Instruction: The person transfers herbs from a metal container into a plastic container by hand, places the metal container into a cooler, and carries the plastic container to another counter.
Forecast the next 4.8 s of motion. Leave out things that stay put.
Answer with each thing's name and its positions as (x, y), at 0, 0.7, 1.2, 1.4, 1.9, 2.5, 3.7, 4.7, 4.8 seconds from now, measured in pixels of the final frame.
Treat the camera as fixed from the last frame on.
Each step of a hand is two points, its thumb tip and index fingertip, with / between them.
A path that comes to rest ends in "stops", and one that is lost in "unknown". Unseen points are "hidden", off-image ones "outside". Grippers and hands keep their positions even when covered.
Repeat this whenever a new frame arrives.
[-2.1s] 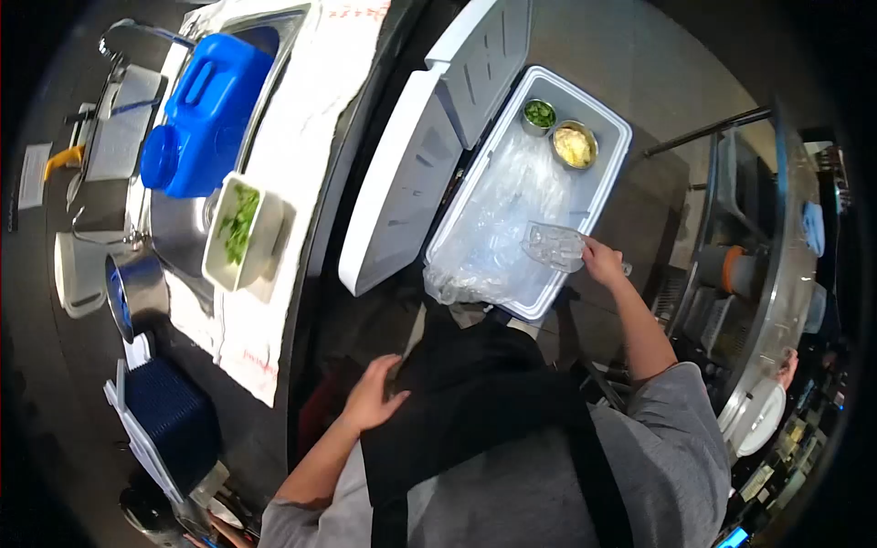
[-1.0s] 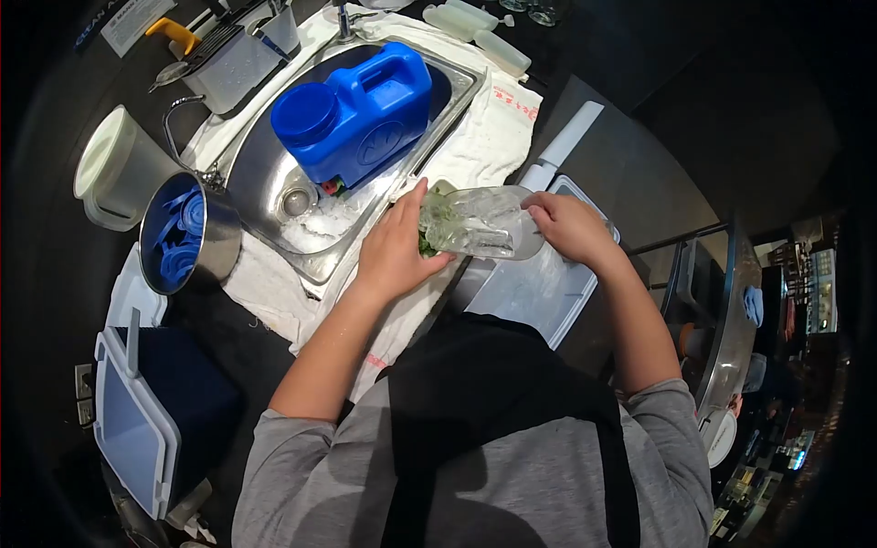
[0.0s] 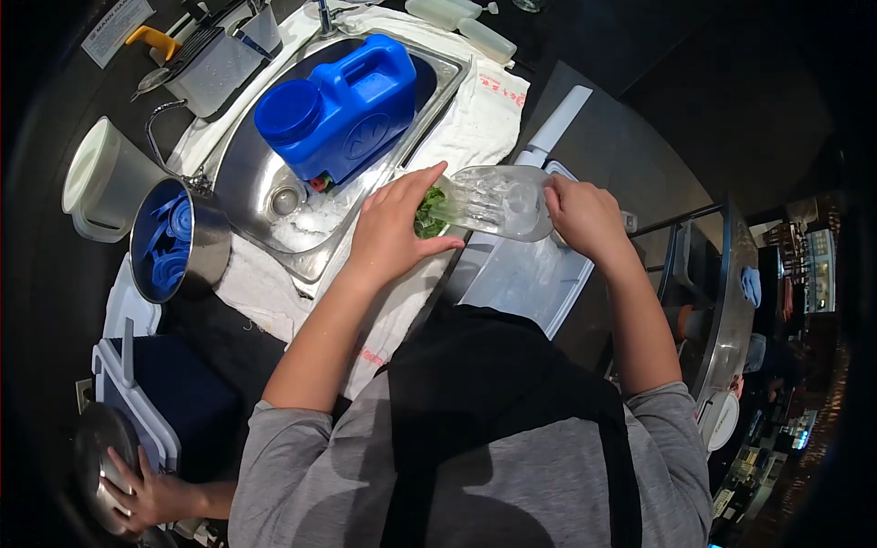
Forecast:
clear plastic ice scoop: (504, 203) (508, 213) (568, 272) (549, 323) hidden hidden hidden hidden hidden
white plastic container of herbs: (429, 212) (430, 219) (434, 211) (427, 212) (425, 213) (421, 217) (594, 182) (639, 78) (641, 78)
left hand: (457, 241)/(445, 164) (443, 230)/(443, 173) (445, 238)/(418, 168) (437, 249)/(411, 182) (442, 243)/(414, 184) (440, 254)/(393, 210) (626, 216)/(613, 188) (652, 86)/(641, 67) (652, 86)/(642, 66)
right hand: (550, 189)/(555, 193) (552, 211)/(547, 208) (592, 286)/(584, 282) (559, 335)/(562, 336) (540, 280)/(549, 263) (560, 386)/(560, 384) (679, 253)/(676, 246) (714, 142)/(713, 140) (705, 114)/(704, 112)

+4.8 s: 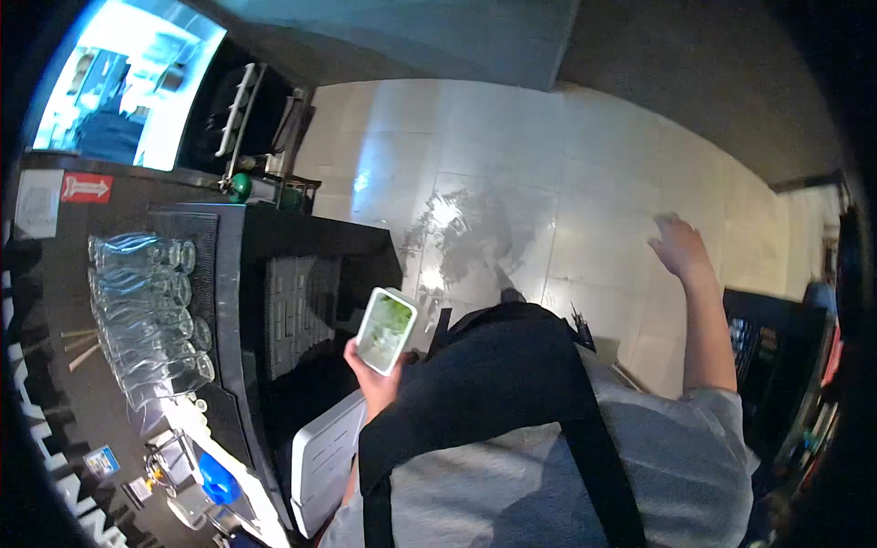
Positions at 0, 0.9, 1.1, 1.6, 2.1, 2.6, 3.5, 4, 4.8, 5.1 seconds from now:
white plastic container of herbs: (385, 330) (240, 89) (224, 85) (169, 94) (149, 146) (93, 131) hidden hidden hidden hidden
left hand: (402, 355)/(356, 337) (248, 104)/(221, 107) (233, 92)/(210, 100) (179, 96)/(159, 112) (174, 146)/(162, 165) (317, 65)/(333, 73) (387, 111)/(405, 123) (473, 134)/(494, 136) (447, 499)/(449, 513) (524, 492)/(526, 509)
right hand: (654, 242)/(659, 217) (453, 110)/(464, 114) (325, 37)/(329, 33) (180, 85)/(163, 92) (153, 141)/(139, 144) (117, 109)/(116, 108) (156, 60)/(153, 59) (280, 312)/(294, 319) (311, 459)/(295, 474) (299, 468)/(289, 483)

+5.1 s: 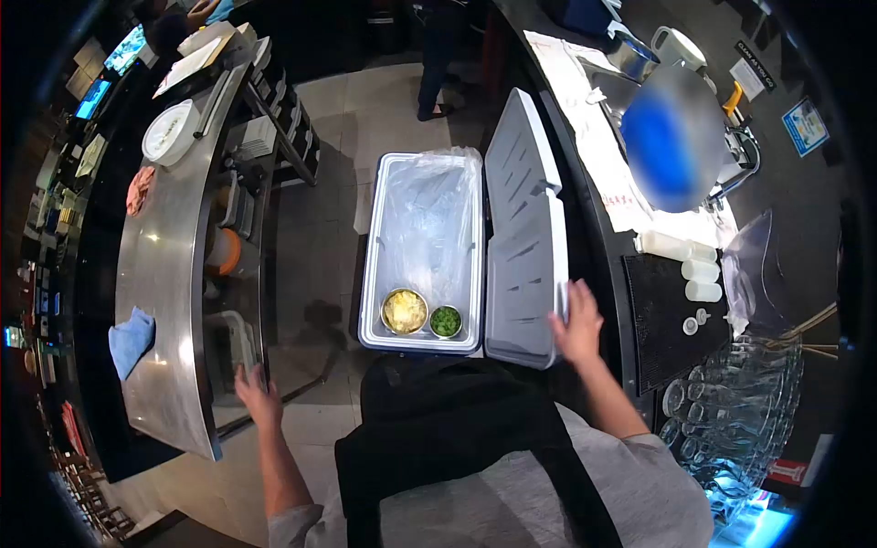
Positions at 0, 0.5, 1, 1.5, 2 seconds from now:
left hand: (271, 383)/(255, 366) (201, 267)/(200, 244) (197, 269)/(198, 245) (196, 269)/(196, 245) (190, 276)/(190, 254)
right hand: (559, 316)/(573, 283) (592, 224)/(609, 196) unknown

